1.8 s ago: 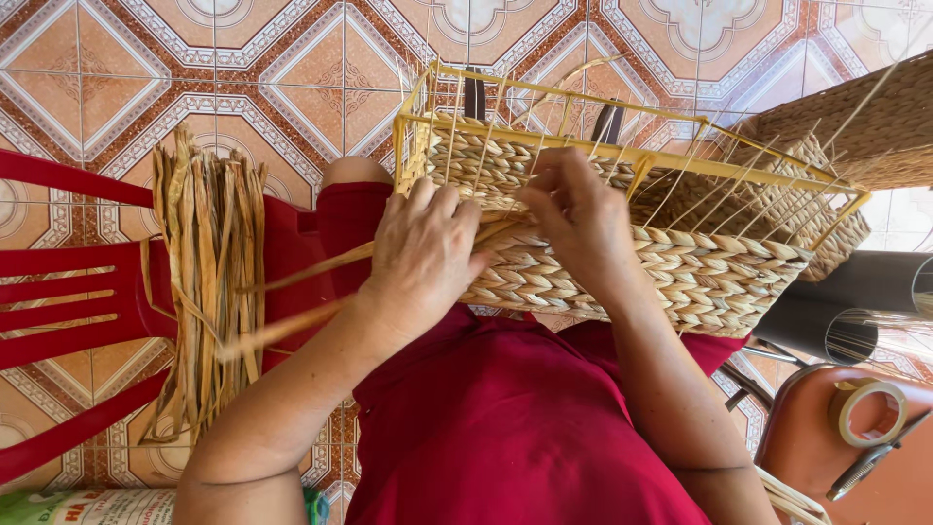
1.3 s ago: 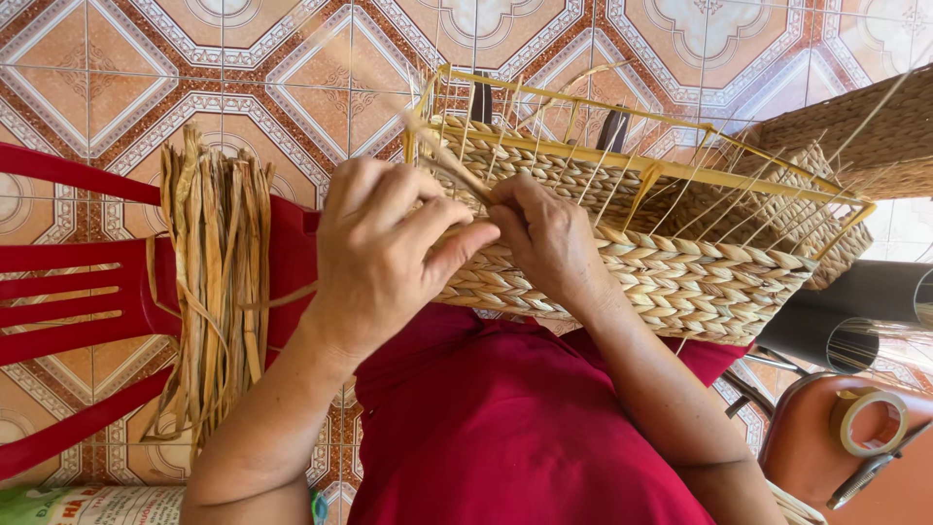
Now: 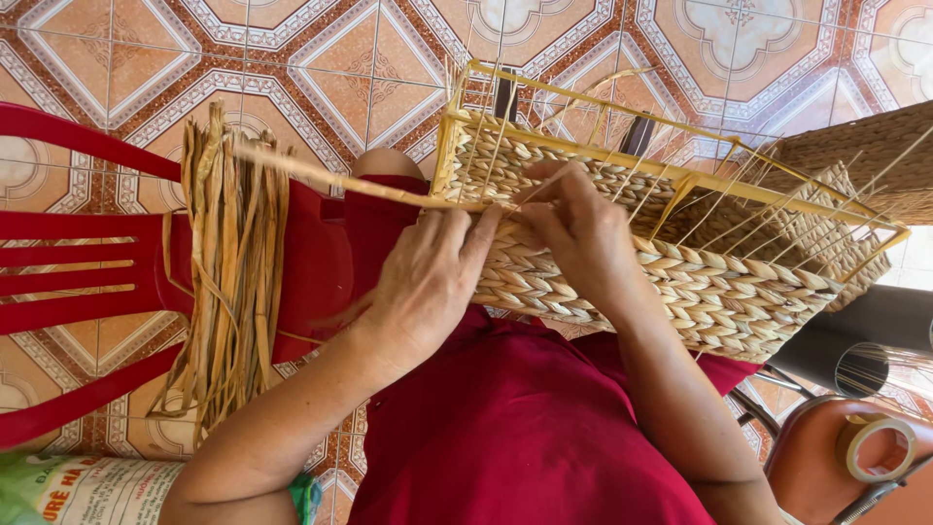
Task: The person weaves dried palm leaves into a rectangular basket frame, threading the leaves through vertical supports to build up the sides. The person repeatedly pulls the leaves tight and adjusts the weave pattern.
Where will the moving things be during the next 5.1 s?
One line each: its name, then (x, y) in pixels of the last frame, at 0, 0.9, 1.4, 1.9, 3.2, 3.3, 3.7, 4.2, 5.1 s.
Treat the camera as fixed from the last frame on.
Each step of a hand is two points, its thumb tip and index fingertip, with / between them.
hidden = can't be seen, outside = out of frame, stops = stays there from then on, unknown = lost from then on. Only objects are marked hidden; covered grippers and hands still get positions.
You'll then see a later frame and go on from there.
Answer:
rectangular woven basket with yellow wire frame: (649, 233) (626, 236) (623, 237) (625, 234) (614, 235) (617, 234) (614, 236) stops
long dried palm leaf strand: (364, 187) (326, 73) (328, 98) (223, 227) (331, 187) (335, 201) (326, 212) (179, 335) (402, 82)
short dried palm leaf strand: (343, 316) (302, 139) (274, 222) (272, 249) (371, 260) (378, 261) (332, 246) (267, 224) (341, 257)
left hand: (460, 245)/(494, 197) (487, 184)/(477, 184) (443, 210)/(446, 165) (451, 251)/(426, 212) (432, 218)/(398, 176) (420, 223)/(400, 216) (438, 260)/(433, 212) (400, 224)/(404, 217) (411, 182)/(425, 162)
right hand: (530, 203)/(534, 181) (507, 196)/(510, 184) (477, 200)/(476, 198) (488, 191)/(498, 176) (460, 206)/(451, 193) (460, 204)/(461, 191) (463, 198)/(462, 181) (439, 225)/(433, 191) (444, 191)/(449, 176)

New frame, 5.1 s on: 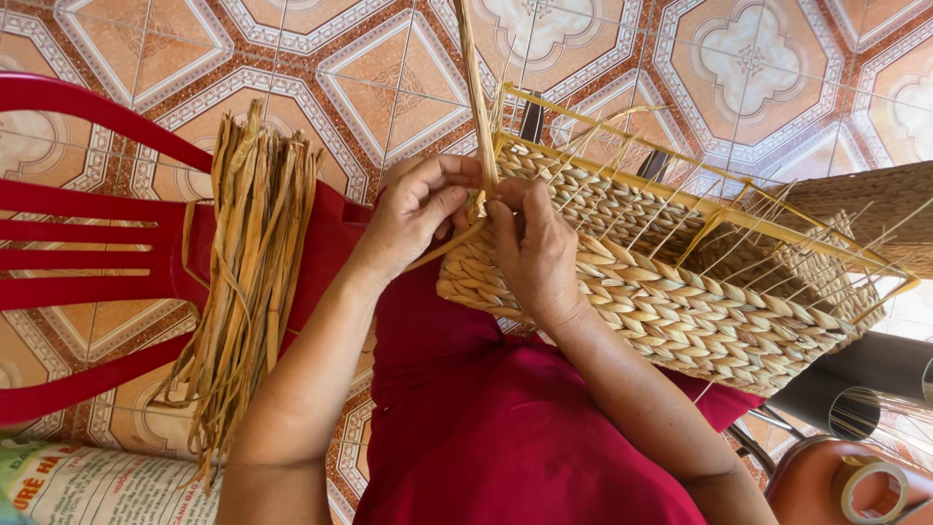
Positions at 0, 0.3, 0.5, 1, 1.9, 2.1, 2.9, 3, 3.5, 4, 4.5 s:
rectangular woven basket with yellow wire frame: (656, 257) (656, 259) (658, 261) (663, 258) (658, 258) (655, 261) (661, 253) (663, 258) (664, 263) (670, 266) (679, 273)
long dried palm leaf strand: (475, 95) (612, 85) (586, 82) (653, 116) (353, 148) (353, 144) (314, 97) (269, 98) (262, 213) (275, 138) (584, 366)
short dried palm leaf strand: (442, 249) (435, 252) (437, 253) (435, 266) (435, 266) (435, 266) (381, 204) (404, 178) (521, 136) (530, 180) hidden
left hand: (467, 189)/(483, 172) (478, 180)/(499, 159) (485, 176)/(510, 163) (446, 163)/(460, 161) (335, 208)/(351, 220) (448, 335)/(444, 315) (450, 205)/(450, 192) (458, 191)/(458, 183) (487, 187)/(500, 179) (472, 203)/(483, 177) (480, 218)/(501, 224)
right hand: (498, 202)/(507, 188) (489, 223)/(486, 191) (483, 223)/(481, 195) (614, 244)/(599, 229) (561, 238)/(553, 220) (450, 179)/(470, 157) (436, 183)/(447, 176) (429, 192)/(432, 181) (527, 195)/(525, 163) (506, 220)/(523, 170) (512, 284)/(514, 272)

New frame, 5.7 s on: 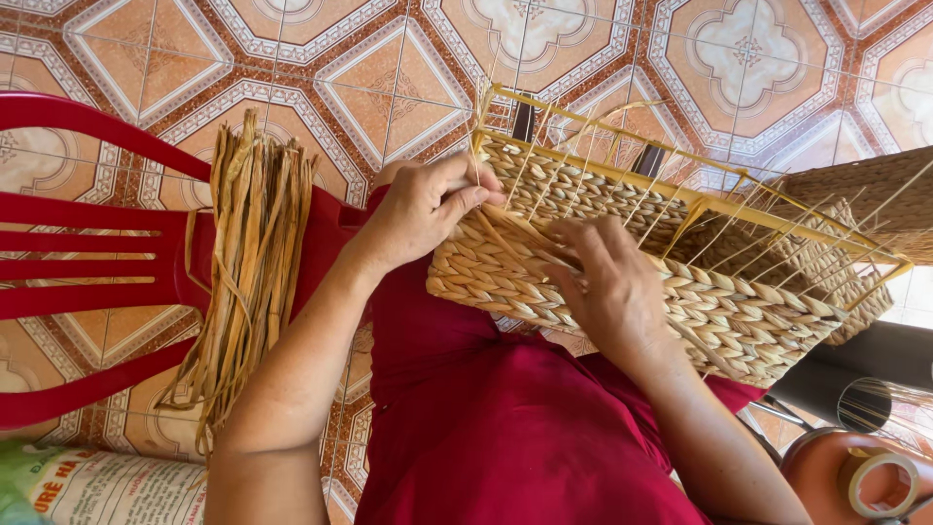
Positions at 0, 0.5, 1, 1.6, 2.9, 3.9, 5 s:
long dried palm leaf strand: (554, 251) (536, 233) (546, 249) (510, 249) (593, 303) (661, 280) hidden
brownish dried palm leaf strand: hidden hidden hidden hidden hidden (641, 270) (684, 184)
left hand: (492, 192)/(496, 188) (497, 207)/(498, 204) (519, 224)/(527, 218) (297, 231)/(279, 231) (465, 241)/(470, 228) (485, 238)/(480, 230) (510, 224)/(505, 214)
right hand: (545, 266)/(559, 231) (526, 219)/(527, 181) (548, 235)/(564, 222) (559, 260)/(562, 248) unknown

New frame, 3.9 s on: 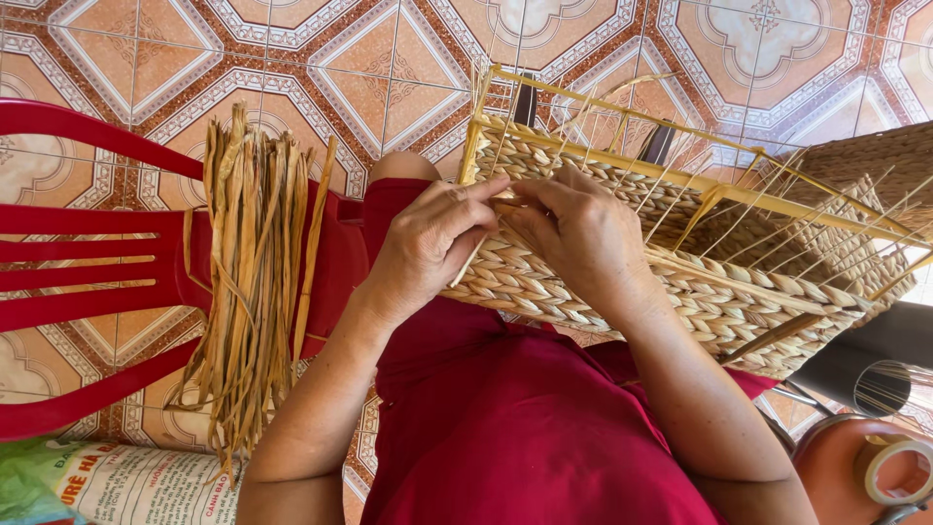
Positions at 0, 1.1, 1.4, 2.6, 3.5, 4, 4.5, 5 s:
brownish dried palm leaf strand: (663, 260) (712, 163) (670, 325) (706, 334) (713, 209) (630, 301) (638, 261) (671, 163)
left hand: (493, 229)/(487, 220) (519, 212)/(514, 202) (518, 208)/(520, 201) (554, 226)/(555, 218) (548, 211)/(549, 213) (569, 195)/(575, 185) (578, 229)/(586, 219) (570, 210)/(567, 204)
right hand: (517, 217)/(524, 193) (548, 239)/(558, 231) (560, 204)/(558, 193) (572, 244)/(581, 236) (597, 242)/(598, 233) (635, 255)/(649, 244) (649, 290)/(635, 276) (601, 220)/(602, 210)

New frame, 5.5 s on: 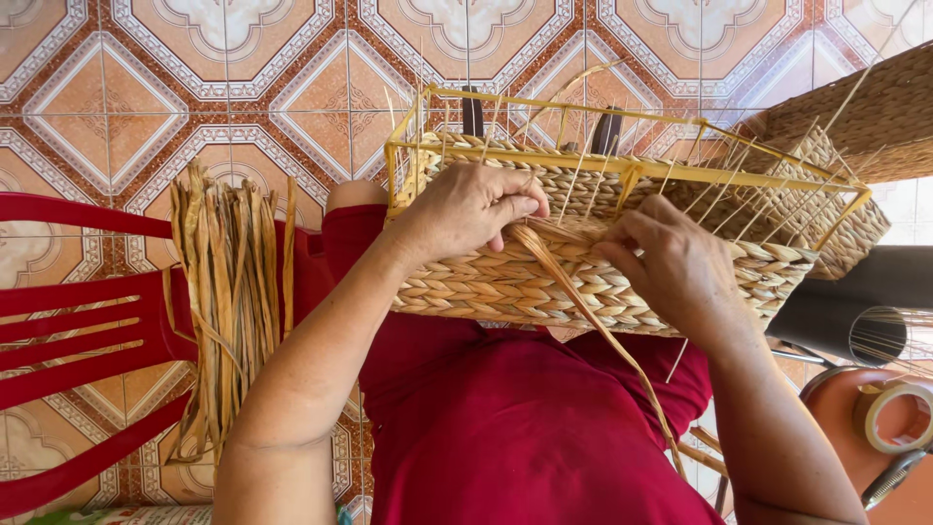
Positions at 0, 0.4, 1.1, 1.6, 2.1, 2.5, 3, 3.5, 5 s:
brownish dried palm leaf strand: (605, 332) (564, 278) (687, 234) (607, 282) (573, 247) (613, 256) (562, 232) (628, 289) (638, 284)
left hand: (538, 209)/(545, 212) (514, 201)/(498, 194) (534, 218)/(536, 212) (559, 218)/(562, 218) (518, 185)/(523, 174) (568, 220)/(568, 219) (559, 203)/(557, 209) (578, 200)/(583, 190) (257, 255)/(236, 249)
right hand: (598, 246)/(615, 238) (569, 289)/(592, 276) (577, 223)/(584, 205) (609, 240)/(617, 220) (613, 277)/(593, 253) (631, 235)/(618, 209) (577, 224)/(580, 216) (628, 229)/(639, 228) (697, 243)/(696, 239)

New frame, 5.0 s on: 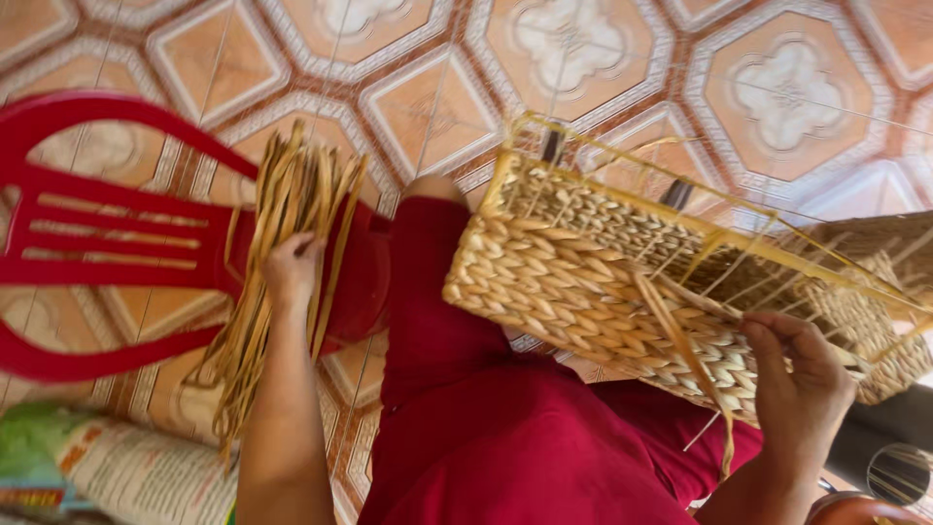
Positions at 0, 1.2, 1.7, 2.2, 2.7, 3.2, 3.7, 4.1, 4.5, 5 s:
rectangular woven basket with yellow wire frame: (663, 284) (679, 288) (686, 290) (685, 286) (688, 289) (687, 286) (677, 289) (674, 288) (673, 288) (691, 289)
brownish dried palm leaf strand: (682, 350) (689, 372) (659, 335) (644, 331) (650, 323) (797, 226) (784, 183) (708, 340) (732, 367) (732, 367)
pale dried palm leaf strand: hidden outside (834, 413) (807, 378) (796, 376) (815, 401) (687, 322) (711, 269) (773, 322) (794, 361)
left hand: (328, 221)/(311, 209) (610, 290)/(618, 277) (655, 293)/(655, 284) (649, 316)/(652, 305) (662, 281)/(666, 264) (663, 306)/(656, 293) (677, 279)/(678, 280) (671, 278)/(665, 280) (608, 245)/(624, 240) (496, 215)/(503, 202)
right hand: (754, 327)/(753, 323) outside (689, 318)/(698, 306) (656, 296)/(674, 287) (678, 350)/(692, 343) (688, 298)/(683, 268) (712, 265)/(712, 250) (740, 312)/(734, 272) (815, 342)/(806, 332) (870, 389)/(856, 364)

